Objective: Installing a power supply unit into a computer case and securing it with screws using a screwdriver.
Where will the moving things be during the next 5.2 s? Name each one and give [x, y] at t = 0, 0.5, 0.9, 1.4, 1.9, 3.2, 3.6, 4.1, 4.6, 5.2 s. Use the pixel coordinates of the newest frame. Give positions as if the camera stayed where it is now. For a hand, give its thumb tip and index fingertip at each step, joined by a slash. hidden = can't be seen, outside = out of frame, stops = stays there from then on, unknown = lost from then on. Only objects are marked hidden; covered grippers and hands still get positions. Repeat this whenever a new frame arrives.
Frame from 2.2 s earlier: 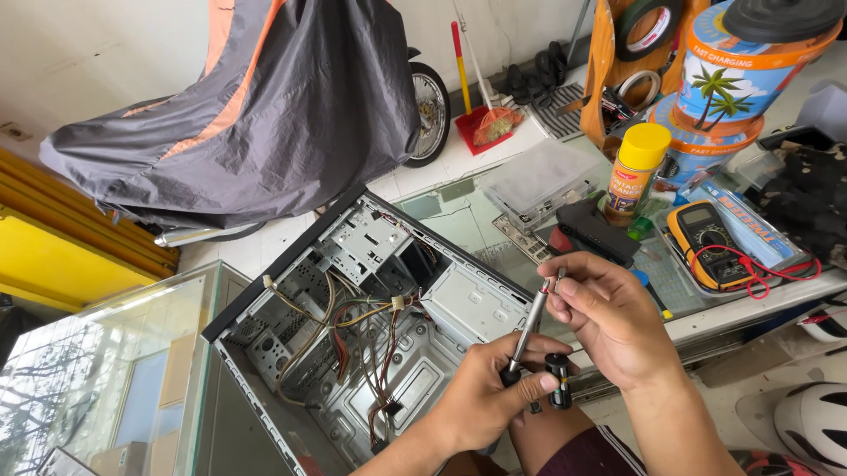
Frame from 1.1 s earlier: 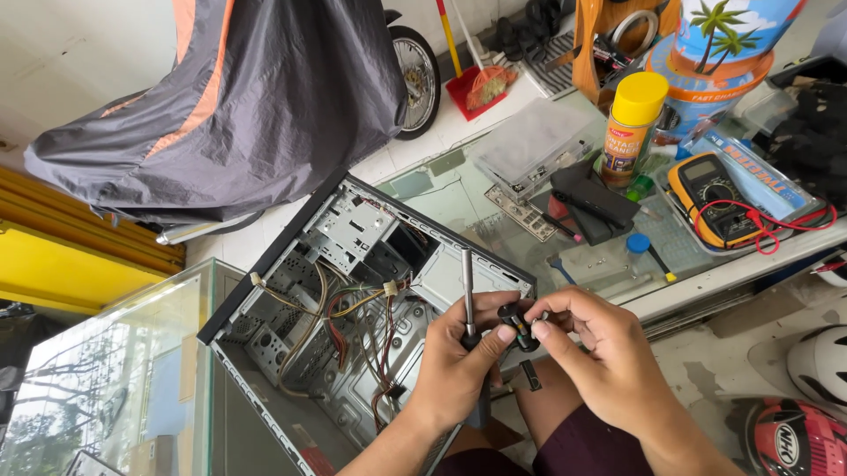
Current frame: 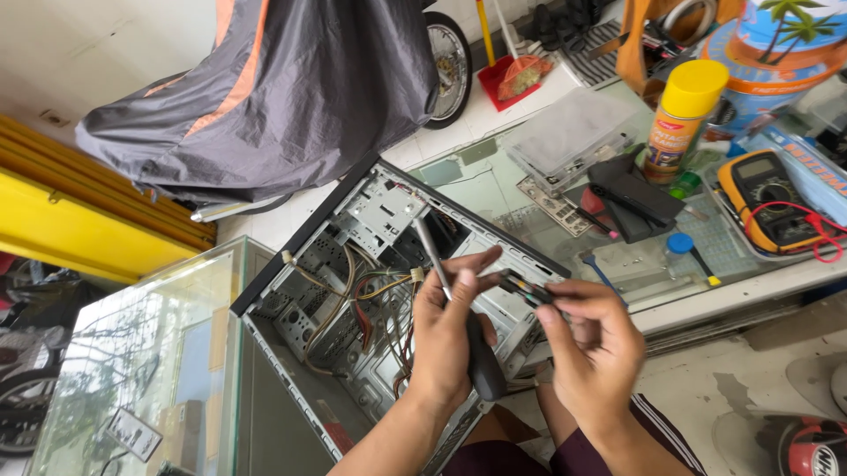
black-handled screwdriver: [458, 311] [397, 300] [423, 307] [413, 305] [503, 333] [616, 354] [641, 354] [641, 358] [647, 356] [651, 352]
black screwdriver bit holder: [525, 290] [490, 372] [492, 374] hidden hidden hidden hidden hidden hidden hidden
left hand: [474, 273]/[483, 268] [372, 264]/[387, 277] [404, 265]/[415, 286] [395, 274]/[404, 291] [508, 319]/[528, 348] [569, 324]/[559, 281] [555, 313]/[569, 281] [551, 311]/[573, 280] [549, 312]/[571, 282] [544, 312]/[566, 283]
right hand: [545, 313]/[559, 313] [502, 392]/[518, 392] [485, 387]/[501, 384] [486, 373]/[492, 367] [619, 267]/[619, 222] [653, 395]/[637, 363] [677, 389]/[678, 358] [678, 391]/[686, 363] [685, 388]/[697, 363] [707, 377]/[688, 350]

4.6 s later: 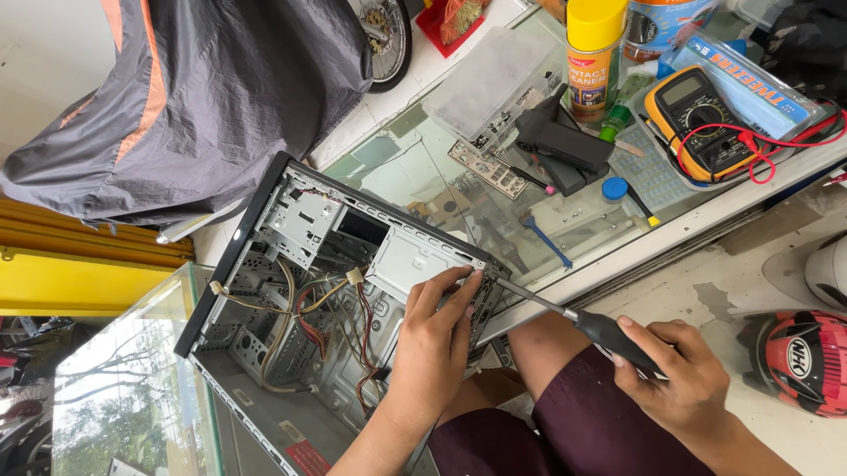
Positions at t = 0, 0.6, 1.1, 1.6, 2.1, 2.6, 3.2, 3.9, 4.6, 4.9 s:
left hand: [463, 307]/[479, 272] [458, 307]/[474, 274] [452, 312]/[473, 278] [452, 309]/[474, 278] [446, 316]/[457, 307] [475, 304]/[389, 233] [475, 305]/[413, 267] [474, 307]/[412, 278] stops
right hand: [622, 348]/[629, 323] [639, 335]/[622, 308] [604, 347]/[611, 309] [609, 344]/[616, 315] [607, 344]/[616, 314] [608, 348]/[616, 318] [608, 348]/[614, 325] [615, 359]/[622, 325] [610, 359]/[618, 326] [604, 359]/[611, 326]

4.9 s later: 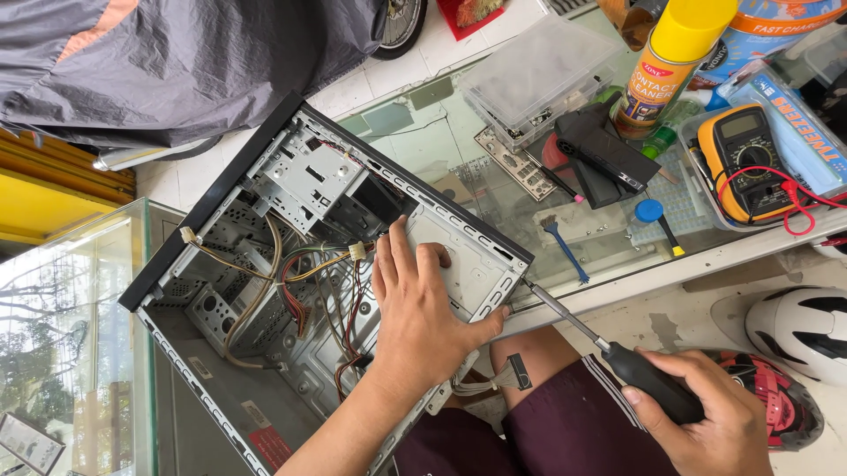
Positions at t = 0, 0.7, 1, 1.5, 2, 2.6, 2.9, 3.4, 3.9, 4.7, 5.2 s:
right hand: [632, 388]/[643, 356] [631, 382]/[644, 356] [647, 365]/[622, 372] [630, 383]/[647, 356] [648, 358]/[634, 351] [625, 393]/[642, 332] [648, 362]/[623, 347] [619, 365]/[615, 330] [622, 368]/[602, 325] [637, 366]/[600, 328] [637, 363]/[602, 328]

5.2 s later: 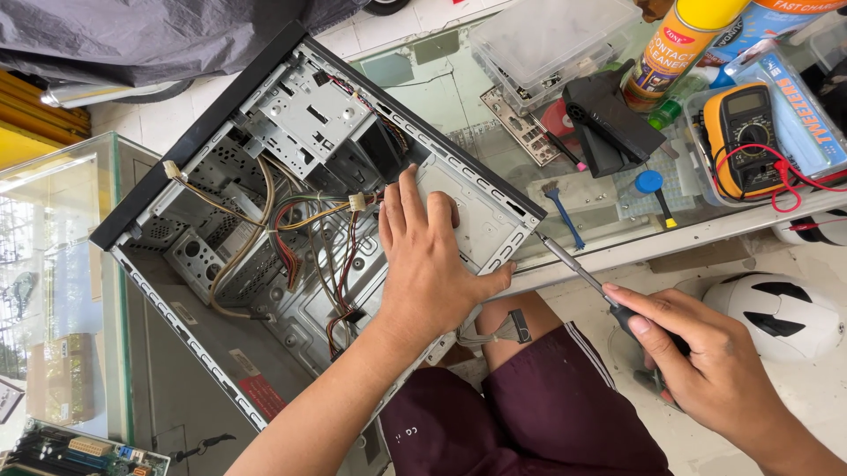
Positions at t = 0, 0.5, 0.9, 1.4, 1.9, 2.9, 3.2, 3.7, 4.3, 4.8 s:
black-handled screwdriver: [618, 309] [616, 309] [620, 305] [622, 303] [670, 339] [679, 350] [640, 373] [605, 383] [589, 379] [555, 348]
small silver screw: hidden hidden hidden hidden hidden hidden [545, 305] [530, 326] [516, 321] [497, 313]
left hand: [512, 273]/[446, 223] [513, 272]/[447, 225] [511, 273]/[445, 225] [510, 266]/[452, 226] [601, 400]/[576, 345] [610, 248]/[614, 244] [548, 312]/[540, 300] [529, 328]/[521, 318] [514, 328]/[493, 309] [478, 314]/[481, 307]
right hand: [640, 322]/[608, 289] [641, 320]/[605, 290] [642, 313]/[613, 286] [641, 297]/[602, 279] [696, 342]/[659, 313] [697, 375]/[673, 328] [656, 397]/[630, 352] [625, 410]/[597, 368] [599, 405]/[580, 366] [571, 383]/[557, 342]

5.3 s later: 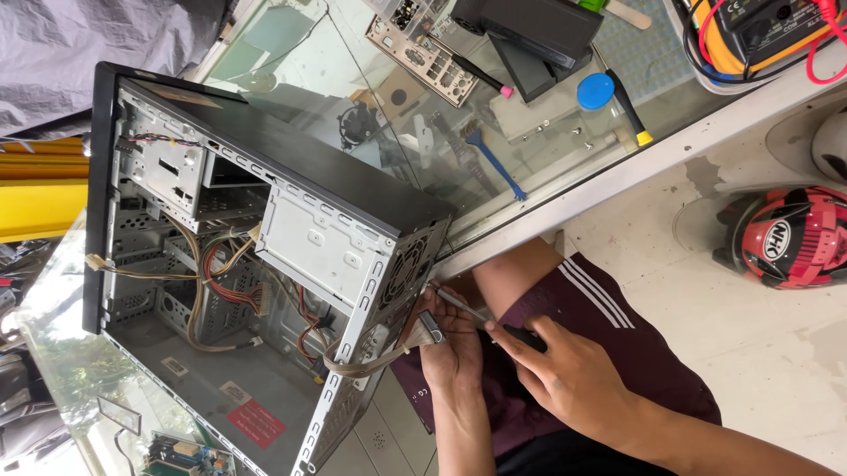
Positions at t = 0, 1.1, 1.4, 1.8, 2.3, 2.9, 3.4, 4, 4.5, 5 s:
left hand: [429, 297]/[427, 288] [423, 297]/[420, 286] [424, 299]/[424, 289] [434, 305]/[440, 284] [440, 304]/[437, 300] [440, 301]/[438, 298] [443, 294]/[435, 301] [439, 297]/[436, 294] [461, 326]/[445, 335] [383, 314]/[310, 299]
right hand: [522, 358]/[490, 326] [518, 356]/[485, 326] [510, 359]/[504, 312] [515, 358]/[513, 330] [523, 336]/[511, 337] [526, 337]/[508, 341] [532, 337]/[505, 336] [514, 360]/[513, 323] [512, 353]/[508, 321] [512, 348]/[507, 318]

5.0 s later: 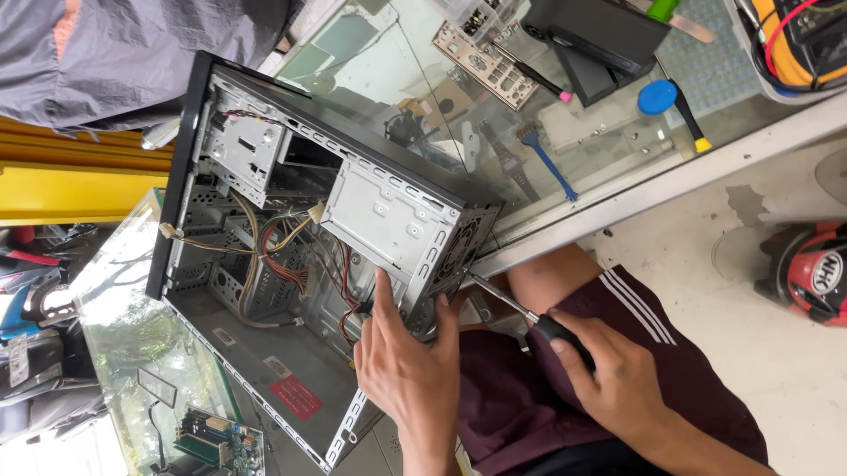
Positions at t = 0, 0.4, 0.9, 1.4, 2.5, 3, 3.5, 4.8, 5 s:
black-handled screwdriver: [541, 323] [538, 330] [541, 331] [531, 338] [531, 341] [532, 340] [552, 328] [534, 341] [530, 344]
left hand: [439, 296]/[375, 275] [433, 291]/[405, 294] [428, 290]/[403, 293] [426, 303]/[402, 310] [430, 301]/[401, 305] [428, 303]/[401, 307] [424, 307]/[401, 312] stops
right hand: [558, 343]/[553, 314] [559, 339]/[550, 334] [562, 324]/[539, 325] [536, 364]/[533, 326] [545, 352]/[534, 329] [544, 352]/[532, 333] [563, 324]/[540, 328] [537, 355]/[544, 342] [534, 354]/[536, 353]

